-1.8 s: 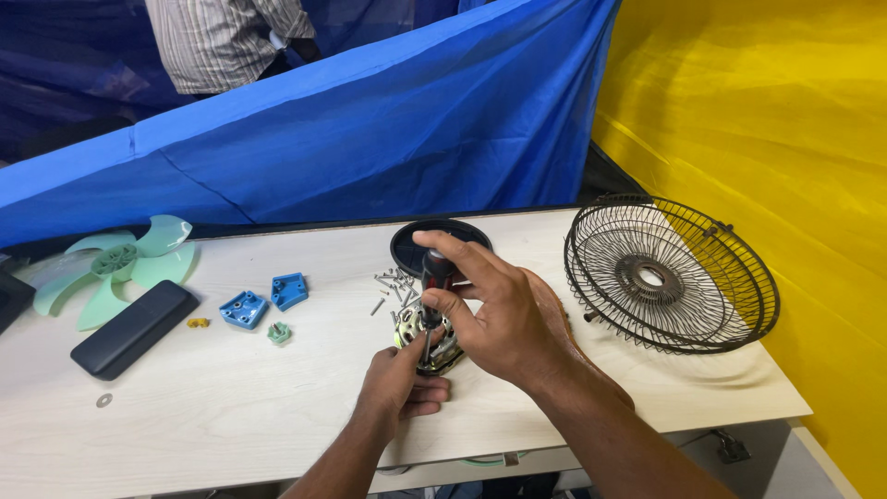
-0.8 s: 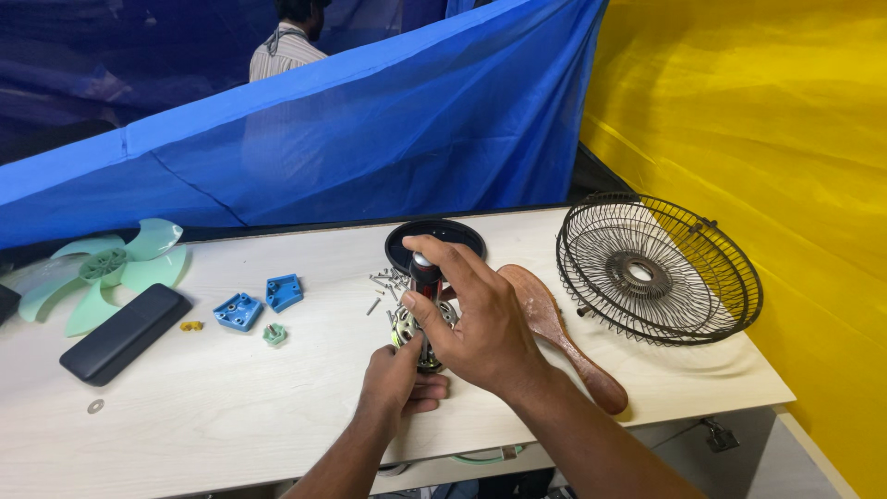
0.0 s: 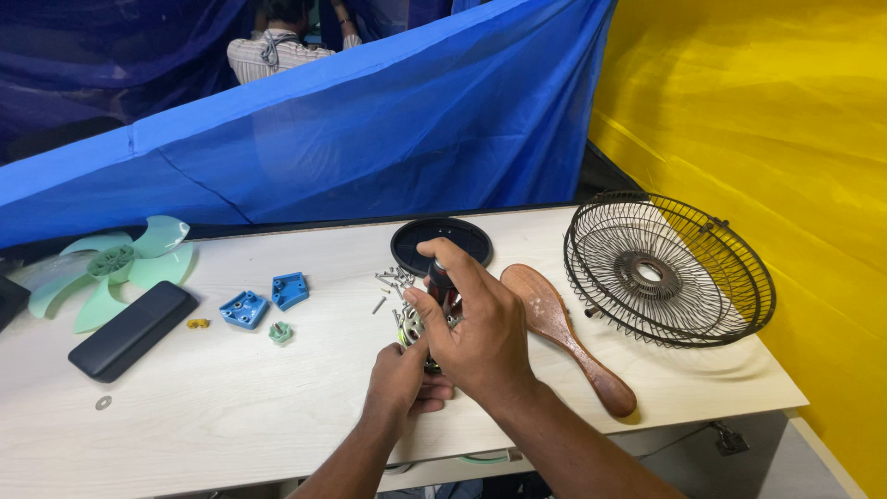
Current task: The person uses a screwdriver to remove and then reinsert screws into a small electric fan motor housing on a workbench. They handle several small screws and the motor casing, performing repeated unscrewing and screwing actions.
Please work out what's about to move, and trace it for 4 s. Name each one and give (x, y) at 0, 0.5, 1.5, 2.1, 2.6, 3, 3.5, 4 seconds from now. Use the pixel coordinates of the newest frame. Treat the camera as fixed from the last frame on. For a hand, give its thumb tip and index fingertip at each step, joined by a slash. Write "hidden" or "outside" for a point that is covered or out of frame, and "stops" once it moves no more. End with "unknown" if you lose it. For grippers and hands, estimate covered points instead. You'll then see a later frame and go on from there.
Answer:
right hand: (407, 291)/(423, 248) (421, 303)/(398, 253) (411, 300)/(409, 256) (414, 295)/(400, 244) (414, 276)/(432, 251) (419, 297)/(411, 246) (417, 291)/(412, 242) (414, 304)/(415, 249)

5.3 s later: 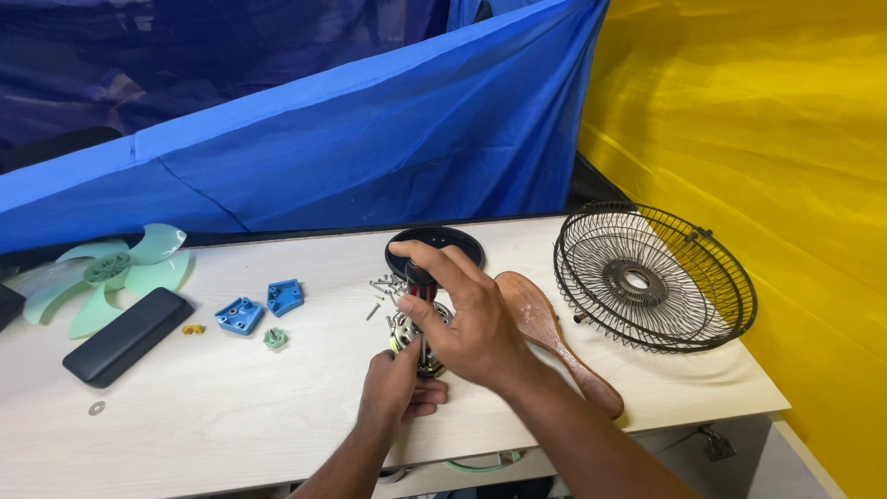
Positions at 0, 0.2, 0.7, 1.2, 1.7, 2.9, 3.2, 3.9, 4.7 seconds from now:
red and black screwdriver: (421, 294) (423, 300) (424, 296) (421, 297) (454, 302) (503, 327) (484, 314) (490, 316) (497, 319)
metal fan motor: (417, 342) (422, 345) (414, 341) (420, 344) (420, 341) (424, 346) (436, 353) (450, 365) (450, 365)
round black plastic base: (435, 252) (435, 252) (435, 252) (435, 252) (435, 252) (435, 252) (435, 252) (439, 252) (480, 254)
left hand: (416, 334)/(430, 367) (427, 333)/(427, 368) (416, 336)/(423, 368) (415, 336)/(424, 367) (415, 336)/(423, 369) (417, 349)/(417, 390) (427, 350)/(420, 395) (378, 300)/(368, 300) (387, 313)/(390, 302)
right hand: (404, 301)/(397, 250) (419, 308)/(392, 250) (400, 300)/(408, 252) (413, 312)/(395, 256) (412, 309)/(429, 251) (474, 321)/(478, 270) (472, 324)/(474, 301) (432, 299)/(427, 275) (452, 286)/(453, 279)

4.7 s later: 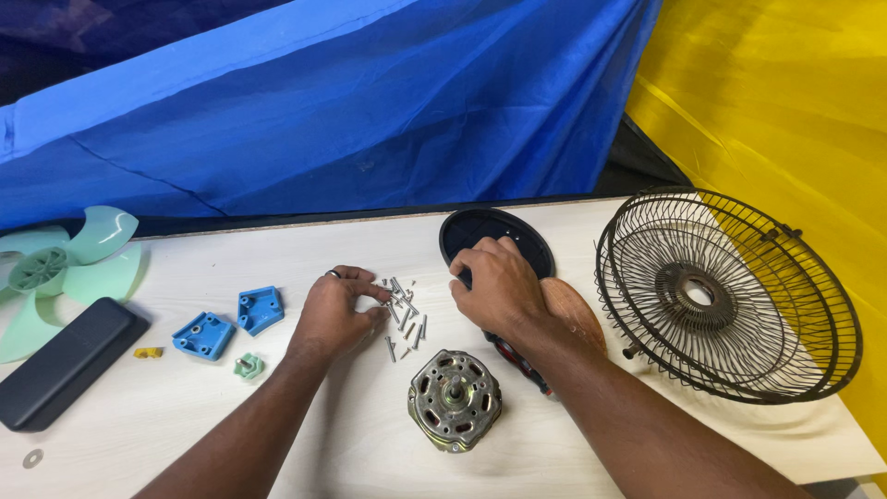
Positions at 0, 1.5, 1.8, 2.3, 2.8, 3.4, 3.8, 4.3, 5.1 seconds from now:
round black plastic base: (496, 248) (526, 274) stops
small silver screw: hidden (429, 335) (456, 385) (482, 398) (500, 396) (512, 418) (521, 414) hidden hidden
left hand: (382, 317)/(385, 304) (416, 333)/(414, 334) (427, 365)/(409, 342) (465, 393)/(428, 334) (489, 387)/(450, 310) (504, 416)/(454, 373) (511, 426)/(459, 367) (530, 426)/(476, 349) (530, 405)/(460, 345)
right hand: (460, 286)/(462, 275) (440, 345)/(440, 326) (466, 408)/(462, 380) (498, 421)/(496, 401) (521, 421)/(534, 385) (523, 447)/(524, 440) (533, 438)/(529, 440) (529, 427)/(516, 431) (549, 423)/(549, 422)

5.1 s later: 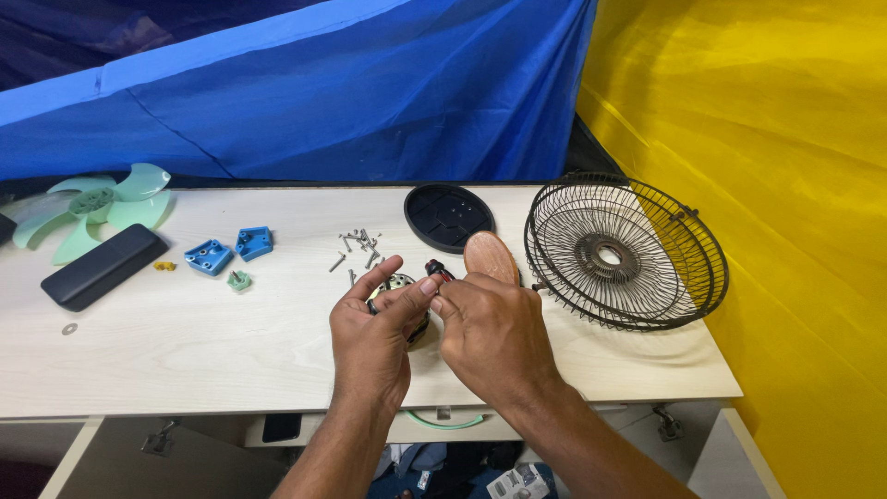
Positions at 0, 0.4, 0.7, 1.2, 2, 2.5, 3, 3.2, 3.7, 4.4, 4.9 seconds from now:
small silver screw: hidden hidden hidden hidden (420, 296) (425, 326) (418, 345) (416, 349) (416, 362) (414, 401) (412, 384)
left hand: (428, 289)/(396, 262) (430, 285)/(410, 257) (425, 287)/(411, 258) (407, 285)/(417, 248) (416, 308)/(417, 298) (422, 335)/(418, 328) (406, 355)/(418, 338) (410, 356)/(411, 347) (407, 369)/(406, 372) (398, 398)/(405, 393) (417, 388)/(413, 375)
right hand: (437, 299)/(441, 304) (438, 299)/(440, 314) (431, 304)/(425, 321) (425, 297)/(423, 316) (435, 296)/(440, 320) (435, 326)/(446, 347) (426, 337)/(446, 359) (420, 346)/(441, 371) (421, 360)/(436, 386) (418, 395)/(433, 424) (422, 377)/(448, 404)

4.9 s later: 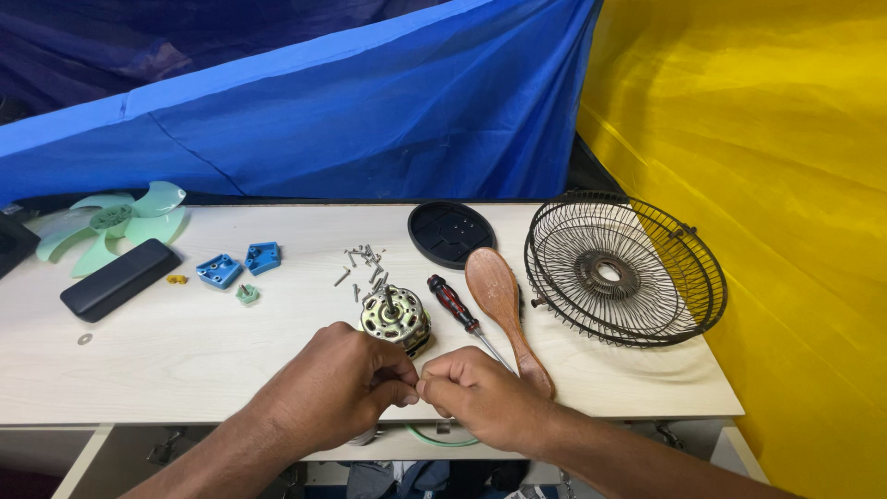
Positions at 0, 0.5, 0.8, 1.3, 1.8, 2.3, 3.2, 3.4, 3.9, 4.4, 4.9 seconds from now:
small silver screw: (412, 395) (410, 377) (406, 377) (415, 370) (413, 427) (413, 433) (412, 384) (405, 382) (378, 383) (346, 399) (360, 357)
left hand: (415, 398)/(412, 386) (403, 384)/(406, 373) (390, 379)/(406, 364) (404, 372)/(410, 368) (403, 424)/(402, 427) (400, 429)/(407, 440) (401, 404)/(405, 388) (396, 395)/(394, 392) (369, 395)/(367, 400) (345, 410)/(346, 421) (353, 368)/(357, 367)
right hand: (422, 389)/(446, 415) (413, 377)/(430, 405) (420, 383)/(432, 406) (420, 365)/(440, 393) (424, 428)/(454, 438) (428, 446)/(447, 442) (431, 380)/(460, 397) (422, 379)/(450, 395) (386, 384)/(414, 407) (365, 417)/(389, 410) (374, 358)/(383, 391)

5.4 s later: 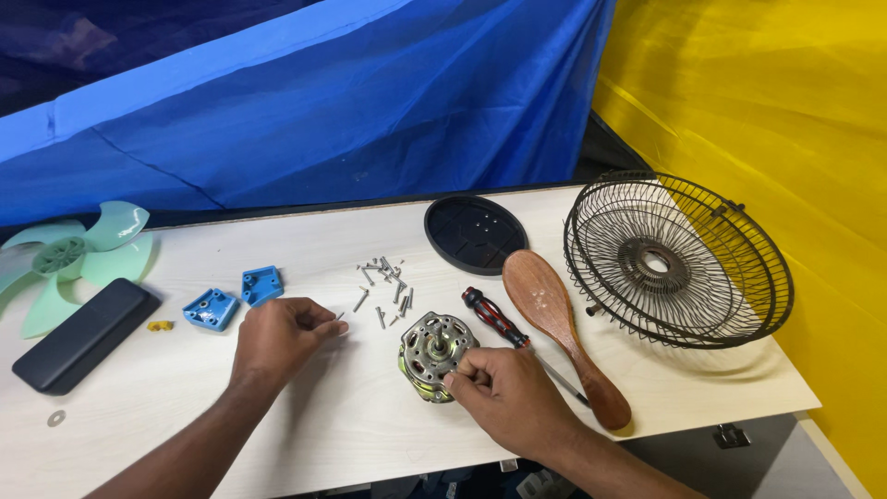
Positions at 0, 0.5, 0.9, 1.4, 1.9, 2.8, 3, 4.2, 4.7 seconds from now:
red and black screwdriver: (511, 334) (511, 334) (508, 329) (483, 312) (520, 325) (437, 251) (419, 263) (401, 304) (394, 322)
small silver screw: (340, 316) (369, 291) hidden hidden hidden (334, 311) stops
left hand: (339, 333)/(329, 328) (362, 301)/(354, 298) (401, 311)/(391, 310) (416, 312)/(420, 306) (416, 278)/(416, 277) (379, 341)/(385, 334) (377, 350)/(381, 340) (385, 369)/(391, 382) (391, 355)/(400, 386)
right hand: (448, 381)/(465, 404) (495, 356)/(511, 374) (503, 345)/(495, 292) (504, 332)/(477, 294) (516, 338)/(504, 287) (422, 254)/(434, 146) (408, 259)/(426, 152) (392, 318)/(388, 233) (383, 340)/(368, 260)

